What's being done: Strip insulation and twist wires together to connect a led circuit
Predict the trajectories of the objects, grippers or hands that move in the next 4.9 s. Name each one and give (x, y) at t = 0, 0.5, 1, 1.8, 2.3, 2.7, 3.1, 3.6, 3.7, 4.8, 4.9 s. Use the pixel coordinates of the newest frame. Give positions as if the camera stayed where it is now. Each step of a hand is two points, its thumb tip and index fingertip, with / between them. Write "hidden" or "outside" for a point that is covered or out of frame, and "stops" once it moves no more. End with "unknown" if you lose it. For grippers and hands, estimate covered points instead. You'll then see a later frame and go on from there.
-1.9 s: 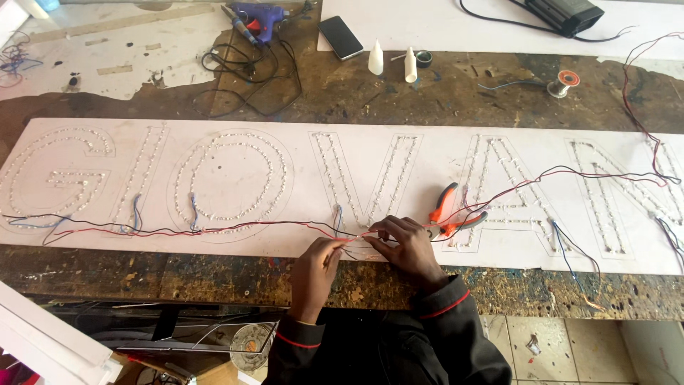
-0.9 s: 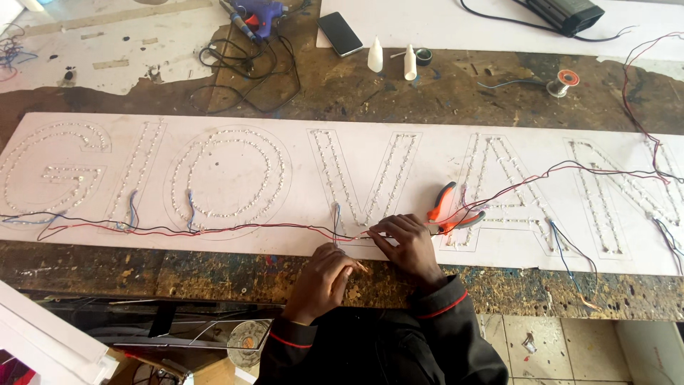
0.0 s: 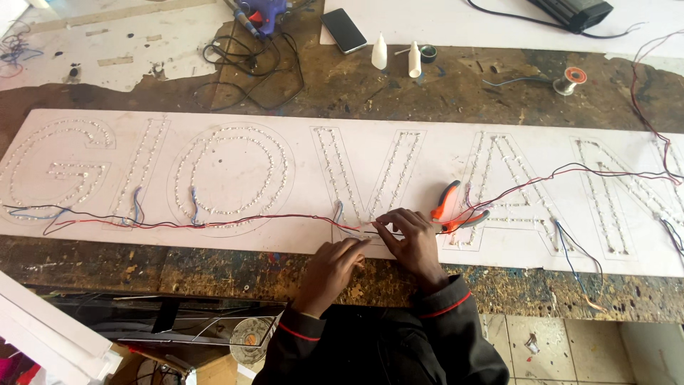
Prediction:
long red and black wire pair: (373, 224) (367, 245) (359, 241) (358, 222) (362, 235) (364, 234) (361, 228) (347, 207) (348, 209) (356, 210) (355, 210)
short blue and pink LED lead wires: (335, 227) (338, 229) (337, 228) (337, 224) (341, 226) (343, 226) (340, 214) (348, 219) (353, 221) stops
left hand: (359, 258)/(372, 242) (364, 263)/(383, 259) (358, 261)/(365, 258) (339, 249)/(348, 246) (356, 253)/(359, 245) (355, 255)/(356, 247) (353, 235)/(357, 234) (345, 209)/(344, 213) (344, 210)/(344, 214) (352, 216)/(351, 214) (349, 215)/(350, 217)
right hand: (376, 223)/(378, 223) (369, 238)/(372, 236) (346, 230)/(359, 232) (355, 222)/(357, 212) (358, 253)/(359, 243) (372, 251)/(368, 246) (365, 236)/(362, 237) (351, 204)/(351, 204) (353, 205)/(352, 207) (358, 205)/(357, 205) (355, 205)/(355, 202)

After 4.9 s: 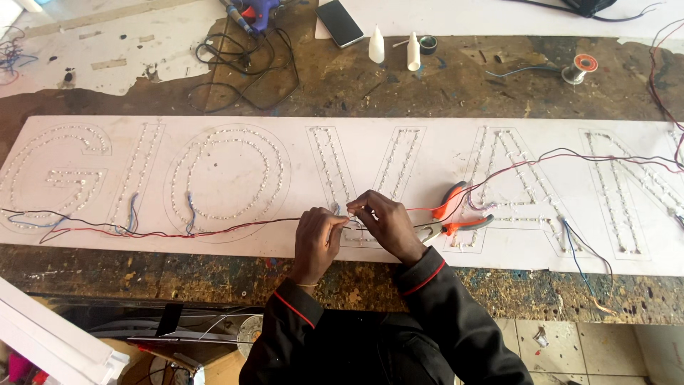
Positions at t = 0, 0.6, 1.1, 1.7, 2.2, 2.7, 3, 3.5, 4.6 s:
left hand: (344, 221)/(345, 223) (341, 214)/(344, 211) (336, 208)/(340, 210) (341, 210)/(345, 212) (340, 210)/(346, 210) (339, 212)/(345, 210) (339, 215)/(346, 208) (345, 212)/(349, 209) (336, 208)/(346, 207)

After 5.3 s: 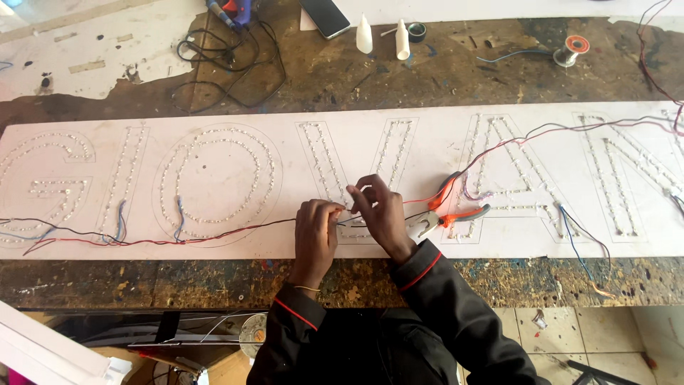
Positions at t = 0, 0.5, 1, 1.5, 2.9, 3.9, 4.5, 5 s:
long red and black wire pair: (347, 211) (336, 211) (335, 207) (343, 207) (334, 206) (345, 211) (337, 207) (332, 211)
right hand: (349, 188)/(355, 192) (336, 215)/(339, 216) (333, 214)/(336, 216) (352, 205)/(345, 204) (336, 211)/(337, 215) (351, 197)/(350, 194) (342, 207)/(339, 207) (336, 219)/(333, 216)

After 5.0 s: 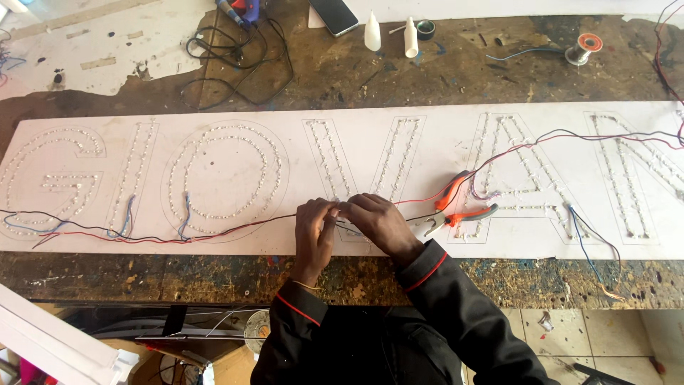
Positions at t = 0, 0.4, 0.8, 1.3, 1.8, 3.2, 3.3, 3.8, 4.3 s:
long red and black wire pair: (338, 207) (347, 205) (349, 204) (355, 210) (346, 210) (345, 211) (345, 210) (346, 207) (340, 204)
left hand: (334, 205)/(343, 210) (339, 209)/(346, 208) (350, 212)/(348, 209) (352, 212)/(354, 210) (336, 205)/(349, 211) (334, 214)/(343, 216) stops
right hand: (342, 215)/(338, 212) (351, 203)/(349, 202) (350, 200)/(352, 199) (356, 192)/(356, 191) (358, 209)/(347, 210) (349, 208)/(347, 209) (351, 208)/(347, 208) (352, 202)/(350, 202) (347, 205)/(343, 204)

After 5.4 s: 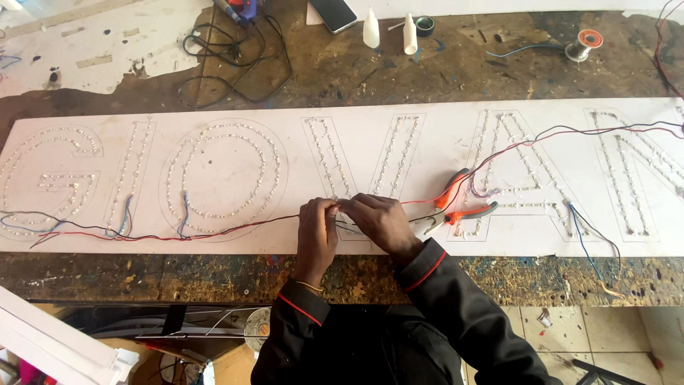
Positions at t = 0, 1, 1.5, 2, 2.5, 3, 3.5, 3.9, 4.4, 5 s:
right hand: (348, 206)/(341, 208) (344, 203)/(340, 202) (354, 204)/(346, 203) (345, 205)/(348, 212) (358, 195)/(354, 195) (348, 205)/(342, 204) (351, 204)/(346, 207) (349, 205)/(344, 209) (350, 207)/(346, 212) (361, 191)/(362, 193)

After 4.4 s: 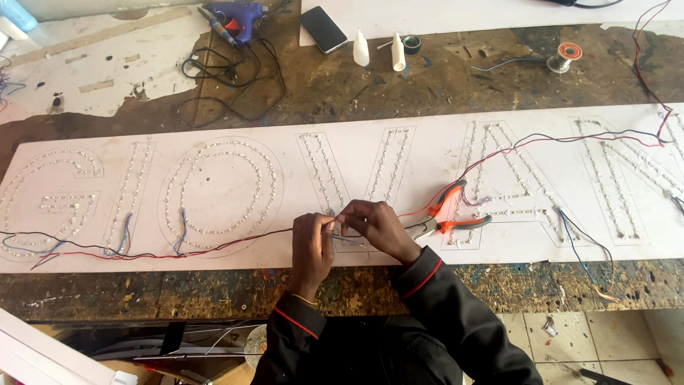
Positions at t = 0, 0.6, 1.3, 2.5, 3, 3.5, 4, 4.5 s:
long red and black wire pair: (337, 220) (337, 226) (345, 222) (348, 228) stops
left hand: (329, 222)/(335, 224) (315, 222)/(327, 226) (339, 244)/(341, 231) (345, 241)/(346, 240) (351, 243)/(339, 236) (348, 239)/(352, 230) (347, 238)/(350, 236) (346, 239)/(350, 227)
right hand: (344, 218)/(341, 223) (354, 203)/(355, 204) (352, 235)/(353, 231) (352, 243)/(351, 238) (361, 235)/(361, 229) (359, 232)/(364, 232) (364, 226)/(362, 219) (352, 236)/(352, 236)

